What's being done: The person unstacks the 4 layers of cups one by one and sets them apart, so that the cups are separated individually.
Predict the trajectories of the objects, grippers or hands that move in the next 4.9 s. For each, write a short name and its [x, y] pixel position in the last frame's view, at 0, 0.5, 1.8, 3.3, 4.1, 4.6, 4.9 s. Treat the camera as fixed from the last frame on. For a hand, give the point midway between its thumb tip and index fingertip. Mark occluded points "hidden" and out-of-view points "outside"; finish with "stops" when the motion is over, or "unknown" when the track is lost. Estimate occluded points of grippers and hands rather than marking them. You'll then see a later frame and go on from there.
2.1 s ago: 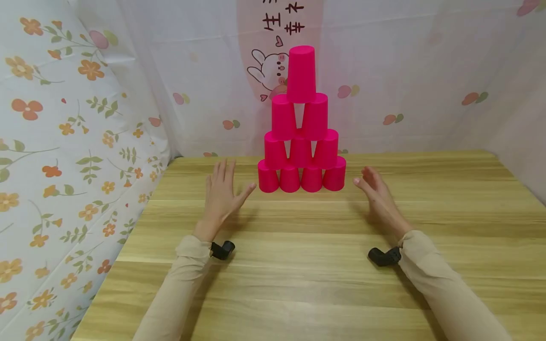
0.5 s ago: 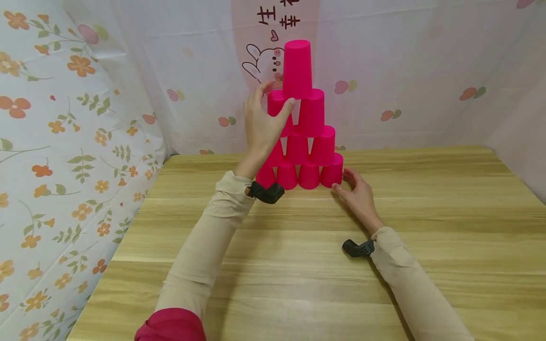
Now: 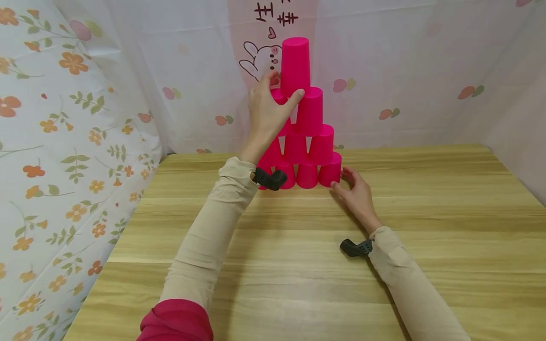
pink plastic cup: [295, 66] [296, 66] [275, 58] [210, 142] [215, 167] [219, 170] [219, 172]
left hand: [292, 81] [296, 75] [276, 69] [212, 146] [216, 172] [220, 175] [220, 176]

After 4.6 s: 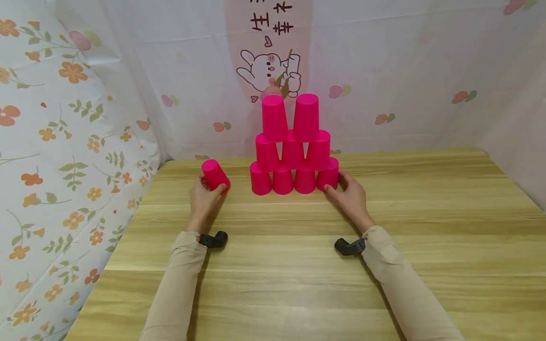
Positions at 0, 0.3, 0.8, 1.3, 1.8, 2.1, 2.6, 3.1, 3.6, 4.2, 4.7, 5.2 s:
pink plastic cup: [275, 118] [275, 118] [275, 118] [275, 118] [275, 118] [275, 118] [275, 118] [274, 118] [274, 117] [266, 117] [256, 117] [244, 118]
left hand: [218, 181] [218, 181] [219, 181] [203, 163] [217, 131] [237, 122] [265, 112] [275, 112] [280, 117] [273, 117] [263, 117] [250, 119]

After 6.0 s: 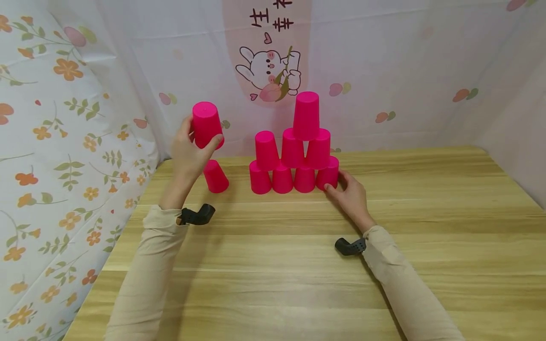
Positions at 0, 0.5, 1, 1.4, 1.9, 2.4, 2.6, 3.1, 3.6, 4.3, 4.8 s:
pink plastic cup: [207, 126] [188, 140] [187, 155] [187, 165] [183, 169] [194, 183] [197, 185] stops
left hand: [213, 125] [193, 139] [192, 154] [193, 165] [187, 167] [197, 183] [200, 186] [194, 179] [192, 157] [242, 138] [279, 139]

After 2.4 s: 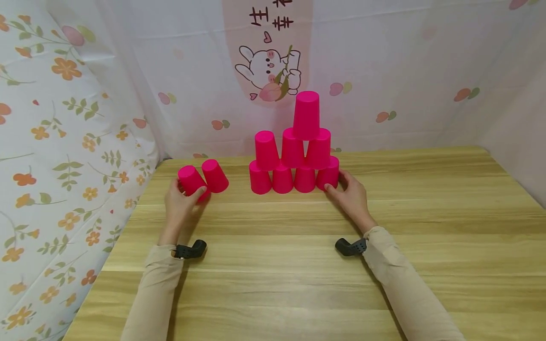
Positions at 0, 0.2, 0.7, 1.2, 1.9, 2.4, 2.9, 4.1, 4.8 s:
left hand: [197, 183] [200, 186] [193, 179] [191, 157] [242, 137] [279, 139] [277, 137] [284, 128] [300, 118]

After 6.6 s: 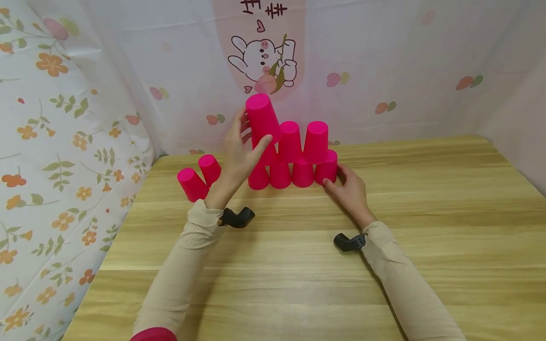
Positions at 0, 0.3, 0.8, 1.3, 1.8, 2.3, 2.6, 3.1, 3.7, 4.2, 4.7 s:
pink plastic cup: [263, 118] [249, 126] [237, 130] [227, 140] [222, 153] [222, 161] [223, 166] [223, 170] [223, 174] [225, 178] [235, 181]
left hand: [263, 122] [251, 129] [237, 132] [227, 142] [221, 153] [221, 163] [222, 167] [221, 171] [222, 176] [223, 179] [222, 183]

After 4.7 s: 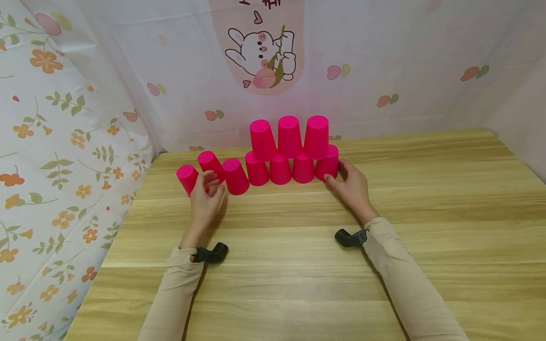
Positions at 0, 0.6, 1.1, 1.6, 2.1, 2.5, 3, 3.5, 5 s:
pink plastic cup: [235, 176] [235, 176] [235, 176] [235, 178] [225, 180] stops
left hand: [221, 180] [220, 181] [220, 177] [231, 175] [218, 174] [213, 174] [219, 157] [249, 134] [263, 132]

